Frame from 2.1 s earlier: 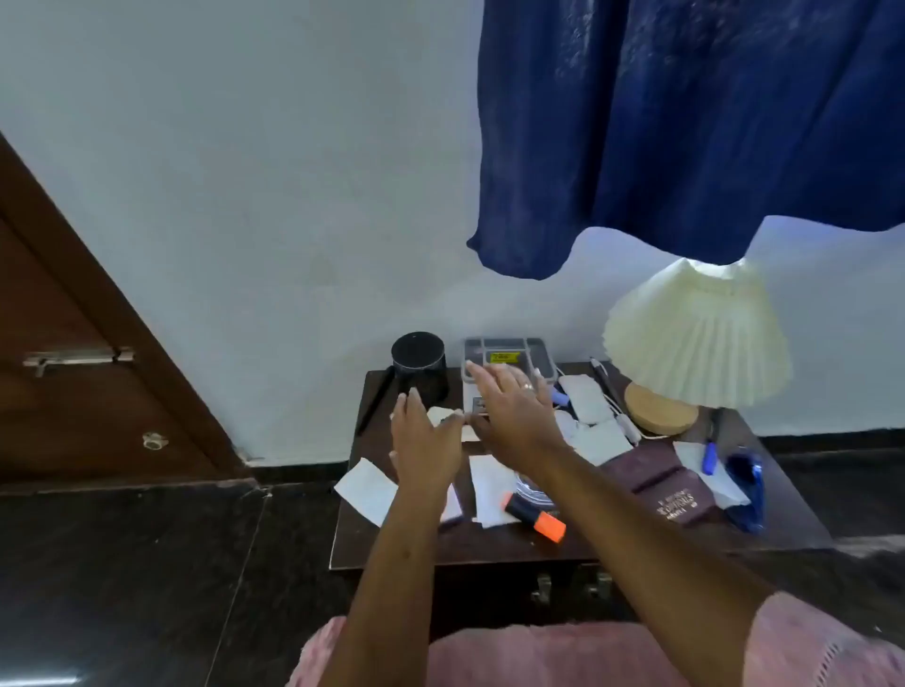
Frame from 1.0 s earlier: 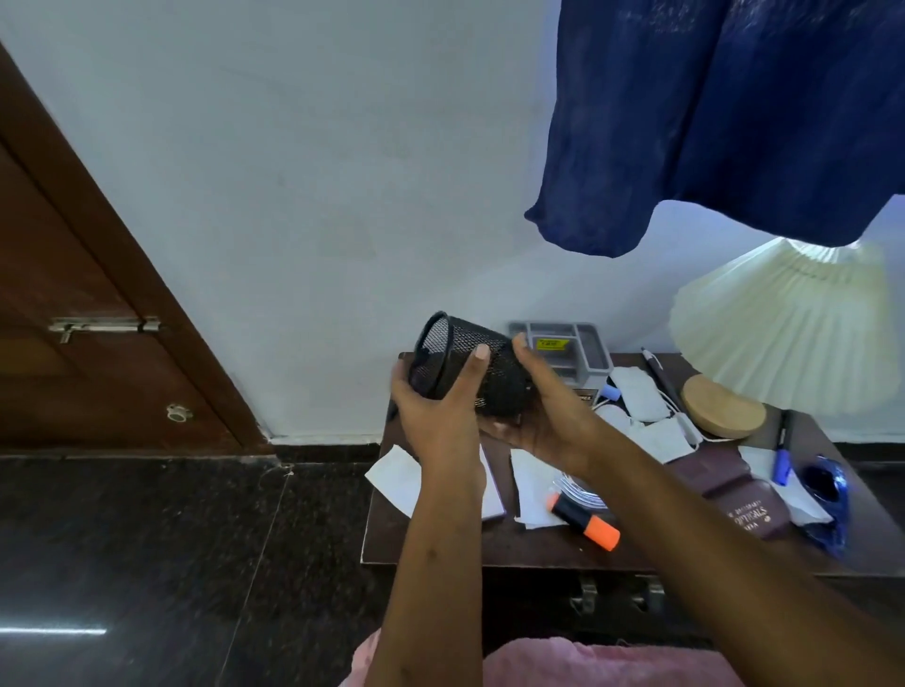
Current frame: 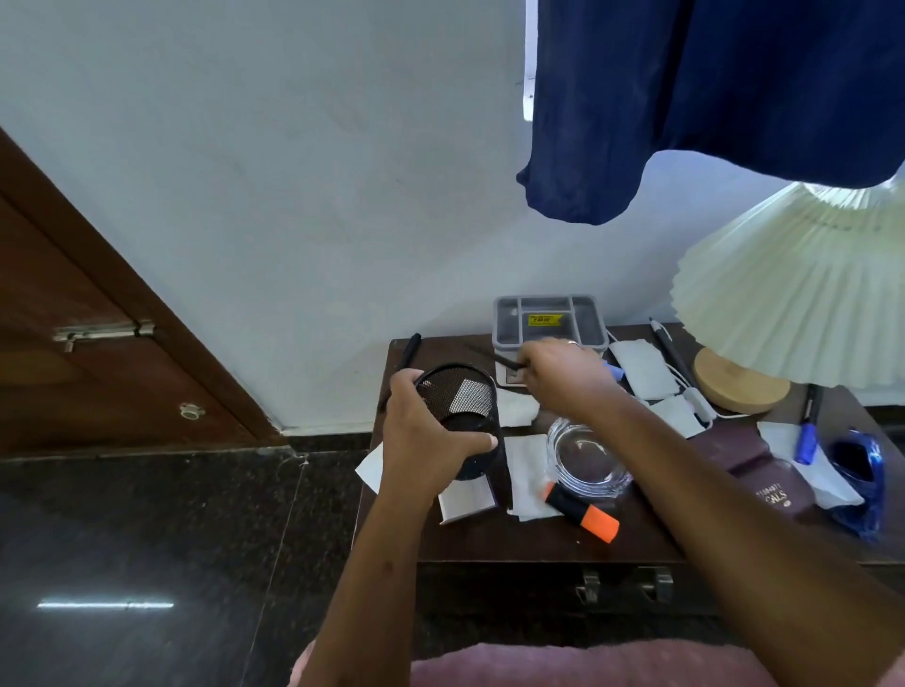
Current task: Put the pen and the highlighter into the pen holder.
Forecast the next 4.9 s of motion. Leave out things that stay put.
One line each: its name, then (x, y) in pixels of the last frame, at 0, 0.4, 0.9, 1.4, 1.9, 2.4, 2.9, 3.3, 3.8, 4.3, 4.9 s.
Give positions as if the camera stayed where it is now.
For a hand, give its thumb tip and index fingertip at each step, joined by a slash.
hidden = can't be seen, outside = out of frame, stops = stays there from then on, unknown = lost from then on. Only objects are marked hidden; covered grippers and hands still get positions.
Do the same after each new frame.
black mesh pen holder: (460, 414) (468, 401) (488, 402) (506, 425) (501, 421) (532, 430) (474, 414) (371, 390) (387, 385) (456, 402) (468, 413)
dark blue pen: (502, 360) (508, 365) (525, 400) (536, 450) (535, 440) (566, 458) (514, 419) (407, 362) (424, 357) (497, 385) (498, 405)
orange and black highlighter: (581, 511) (581, 511) (581, 511) (556, 498) (596, 423) (565, 423) (494, 425) (383, 383) (394, 378) (471, 397) (487, 408)
black pen: (403, 365) (403, 365) (403, 365) (403, 365) (403, 365) (403, 365) (403, 365) (417, 353) (441, 331) (474, 301) (468, 394)
left hand: (496, 438)/(429, 371) (502, 440)/(443, 358) (511, 460)/(475, 361) (515, 489)/(496, 379) (511, 481)/(494, 377) (545, 492)/(528, 380) (497, 464)/(465, 362) (400, 420)/(337, 351) (416, 419)/(362, 347) (478, 449)/(444, 353) (488, 457)/(461, 366)
right hand: (525, 363)/(521, 360) (521, 351)/(519, 349) (553, 310)/(545, 322) (585, 509)/(570, 474) (600, 407)/(599, 408) (548, 413)/(553, 403) (569, 348)/(557, 366) (398, 396)/(393, 386) (419, 366)/(423, 375) (476, 318)/(507, 187) (513, 359)/(468, 360)

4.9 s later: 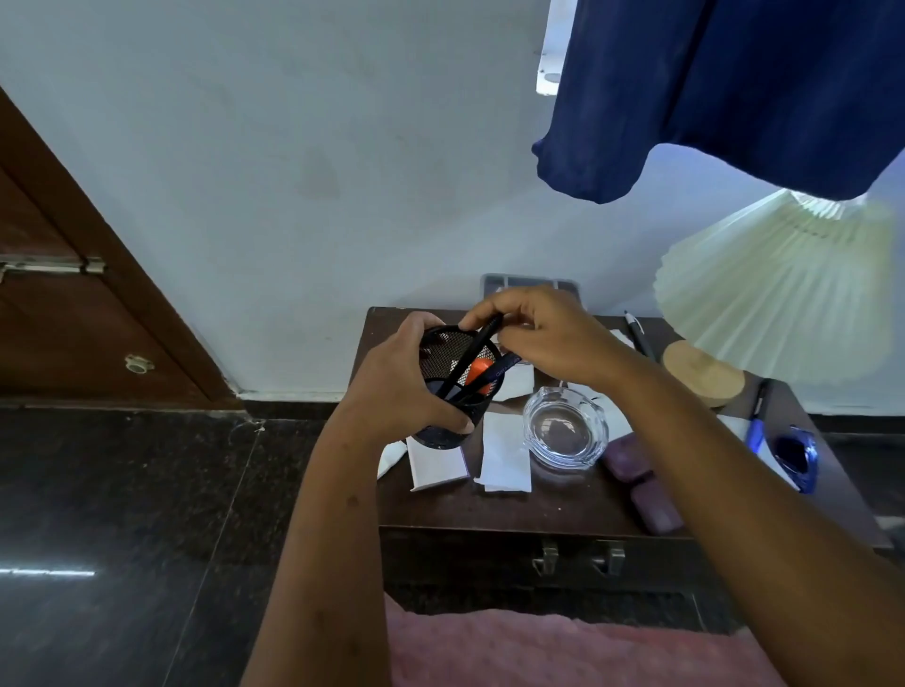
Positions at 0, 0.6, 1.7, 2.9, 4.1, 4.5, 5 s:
black mesh pen holder: (455, 382) (536, 406) (573, 408) (563, 391) (549, 382) (550, 388) (546, 372)
dark blue pen: (486, 377) (580, 397) (609, 395) (598, 413) hidden (589, 401) (581, 385)
orange and black highlighter: (477, 378) (575, 409) (620, 400) (597, 403) (583, 393) (594, 390) (572, 375)
black pen: (470, 357) (578, 383) (620, 380) (610, 386) hidden hidden (582, 356)
marker with blue cap: (758, 416) (758, 416) hidden (685, 361) (563, 378) (581, 377) (568, 362)
left hand: (472, 426)/(452, 335) (569, 454)/(537, 359) (594, 453)/(563, 361) (567, 447)/(569, 352) (569, 432)/(553, 341) (567, 437)/(551, 344) (561, 416)/(536, 331)
right hand: (506, 332)/(461, 329) (578, 315)/(559, 312) (753, 434)/(760, 406) (686, 366)/(677, 370) (588, 364)/(548, 352) (612, 361)/(563, 337) (630, 353)/(630, 335)

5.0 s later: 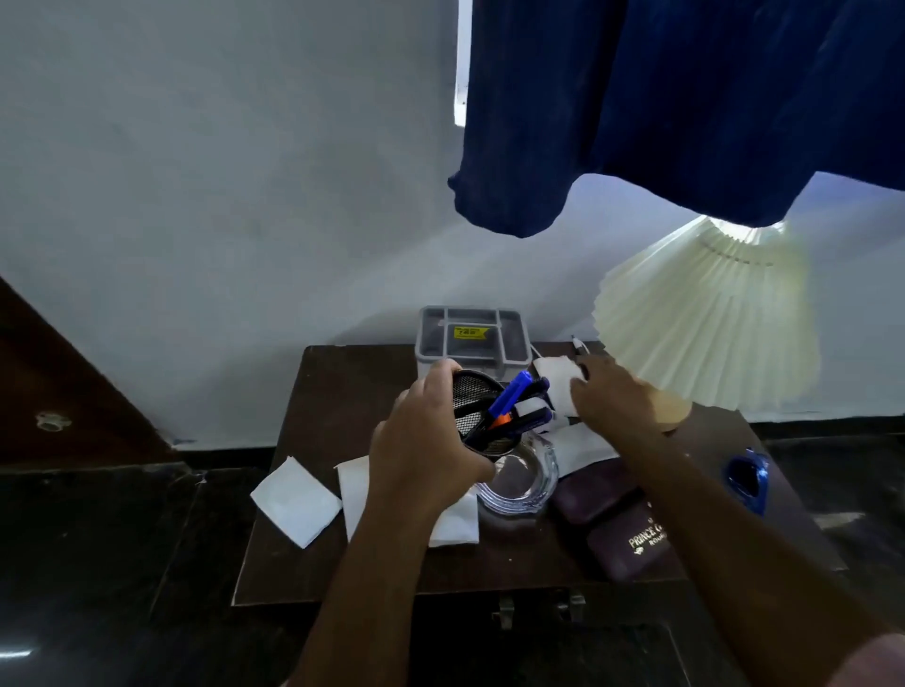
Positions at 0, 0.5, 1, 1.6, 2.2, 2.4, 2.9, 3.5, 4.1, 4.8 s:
black mesh pen holder: (481, 414) (473, 406) (455, 415) (484, 431) (481, 410) (482, 405) (485, 399) (470, 402) (393, 411) (337, 359)
dark blue pen: (518, 425) (509, 418) (490, 430) (488, 399) (485, 365) (509, 383) (522, 371) (502, 384) (414, 394) (352, 340)
orange and black highlighter: (499, 421) (490, 414) (476, 421) (506, 443) (483, 376) (476, 395) (477, 388) (456, 391) (374, 403) (334, 347)
black pen: (506, 401) hidden hidden (513, 454) (450, 351) (443, 362) hidden hidden (409, 392) (361, 345)
marker with blue cap: (503, 401) (493, 395) (479, 404) (506, 433) (438, 366) (440, 394) (456, 382) (420, 386) (349, 361) (297, 343)
grey and silver pen: (581, 348) (565, 351) (543, 356) (508, 391) (478, 369) (468, 362) (445, 346) (450, 343) (370, 364) (331, 323)
left hand: (499, 460)/(469, 369) (489, 449)/(456, 361) (471, 464)/(440, 368) (491, 487)/(479, 379) (505, 446)/(456, 362) (503, 452)/(470, 364) (483, 410)/(450, 350) (451, 356)/(443, 343) (302, 337)/(340, 324) (259, 371)/(292, 378)
right hand: (576, 380)/(576, 361) (587, 389)/(581, 383) (573, 387)/(552, 376) (509, 381)/(514, 377) (499, 405)/(498, 336) (474, 479)/(476, 351) (464, 449)/(495, 335) (444, 449)/(476, 340) (366, 471)/(388, 401) (310, 394)/(351, 344)

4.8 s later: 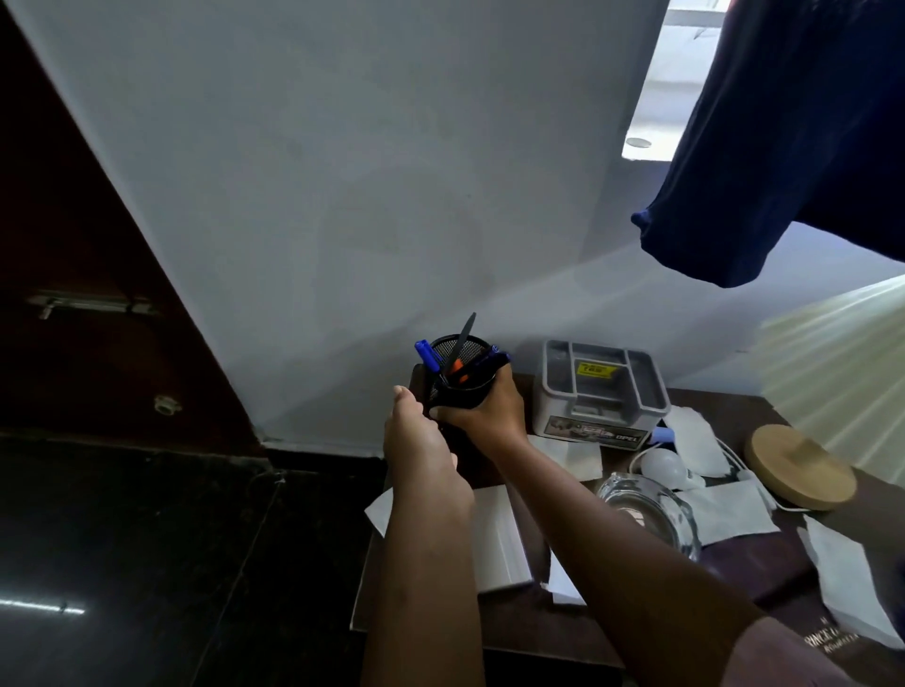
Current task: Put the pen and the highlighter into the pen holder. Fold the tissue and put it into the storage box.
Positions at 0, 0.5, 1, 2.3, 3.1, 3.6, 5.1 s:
dark blue pen: (478, 364) (473, 348) stops
white tissue: (851, 581) (851, 581) (851, 581) (730, 529) (663, 469) (614, 422) hidden
white tissue: (727, 510) (727, 510) (727, 510) hidden (714, 511) (727, 397) (630, 426)
left hand: (401, 387)/(420, 396) (422, 381)/(441, 388) (513, 399)/(510, 390) (736, 506)/(694, 449) (663, 467)/(658, 450) (616, 444)/(607, 433) (630, 415)/(630, 416)
right hand: (431, 413)/(471, 367) (452, 409)/(489, 349) (615, 513)/(602, 467) (735, 508)/(703, 477) (741, 485)/(734, 475) (758, 392)/(783, 347) (649, 426)/(632, 414)

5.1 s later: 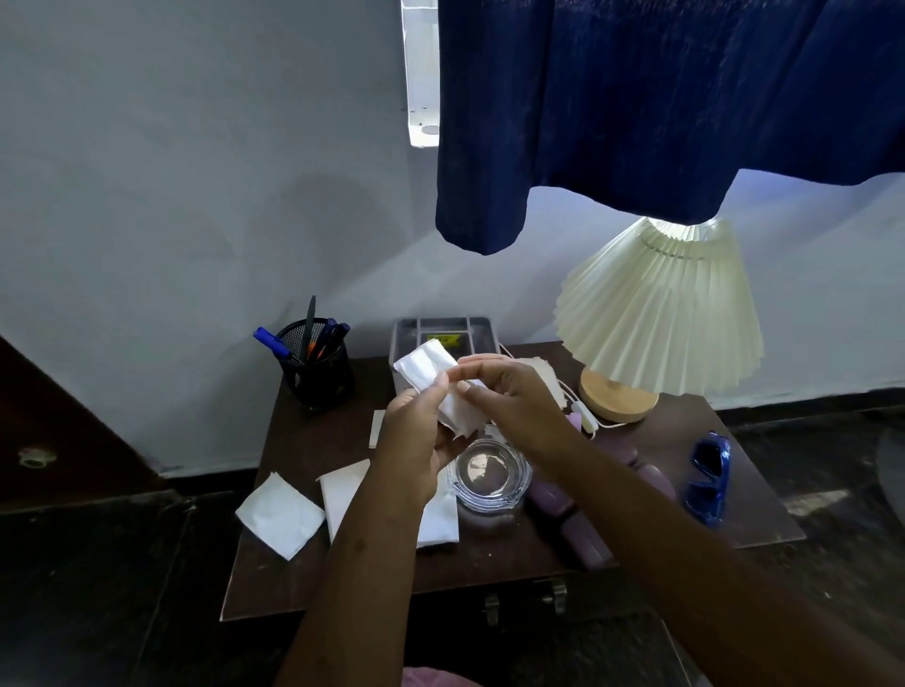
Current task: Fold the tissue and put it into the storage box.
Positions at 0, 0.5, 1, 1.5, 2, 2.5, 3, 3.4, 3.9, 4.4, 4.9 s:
white tissue: (441, 385) (452, 388) (443, 390) (414, 388) hidden hidden hidden hidden hidden hidden hidden
white tissue: (544, 380) (544, 380) (545, 377) (432, 333) (395, 382) (433, 382) (358, 401) (353, 402) (388, 417) hidden hidden
white tissue: (440, 514) (440, 514) (440, 514) (440, 514) (440, 514) (440, 514) (412, 506) (419, 455) (429, 374) (403, 409) (354, 405)
white tissue: (378, 428) (378, 428) (378, 428) (378, 428) (378, 428) (378, 428) (378, 428) (378, 428) (397, 426) (410, 425) (419, 425)
left hand: (443, 376)/(451, 376) (448, 390)/(449, 383) (442, 395)/(436, 384) (402, 382)/(418, 381) (401, 367)/(410, 372) (425, 363)/(437, 378) (361, 393)/(353, 381) (360, 394)/(355, 381) (382, 379)/(393, 379) (405, 379)/(411, 380) (341, 392)/(328, 382)
right hand: (457, 382)/(443, 375) (550, 432)/(527, 411) (553, 434)/(537, 402) (472, 403)/(441, 366) (474, 414)/(453, 427) (431, 370)/(423, 349) (399, 541)/(407, 488) (412, 485)/(397, 471) (458, 364)/(437, 349) (423, 396)/(408, 385) (418, 461)/(403, 442)

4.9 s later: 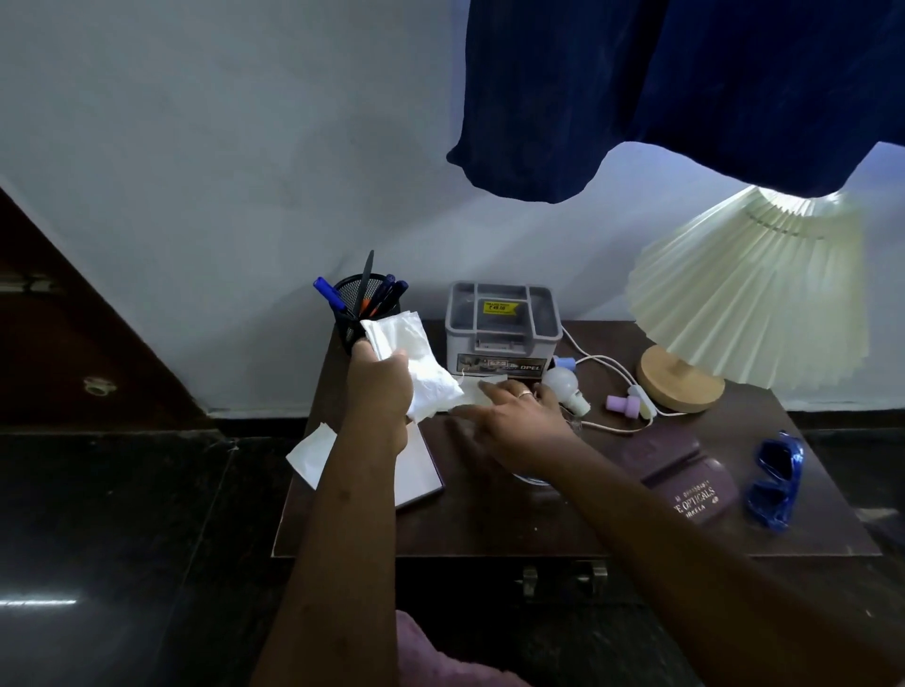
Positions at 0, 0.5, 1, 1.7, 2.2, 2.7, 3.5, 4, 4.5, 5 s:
white tissue: (477, 391) (455, 355) (445, 352) (294, 359) (268, 365) (311, 358) hidden hidden hidden hidden
white tissue: (312, 455) (312, 455) (312, 455) (312, 455) (306, 464) (379, 341) (429, 323) (442, 342) (430, 342) (430, 352)
left hand: (398, 350)/(384, 339) (386, 353)/(373, 341) (417, 334)/(434, 340) (281, 352)/(276, 355) (240, 355)/(236, 361) (286, 343)/(283, 348) (451, 310)/(444, 305) (427, 312)/(423, 311) (387, 307)/(413, 320) (381, 326)/(405, 325)
right hand: (467, 428)/(451, 408) (469, 390)/(462, 380) (469, 370)/(448, 322) (404, 422)/(388, 381) (341, 525)/(316, 473) (428, 341)/(427, 322) (469, 310)/(488, 306) (488, 296)/(499, 310) (470, 320)/(466, 302) (456, 340)/(455, 325)

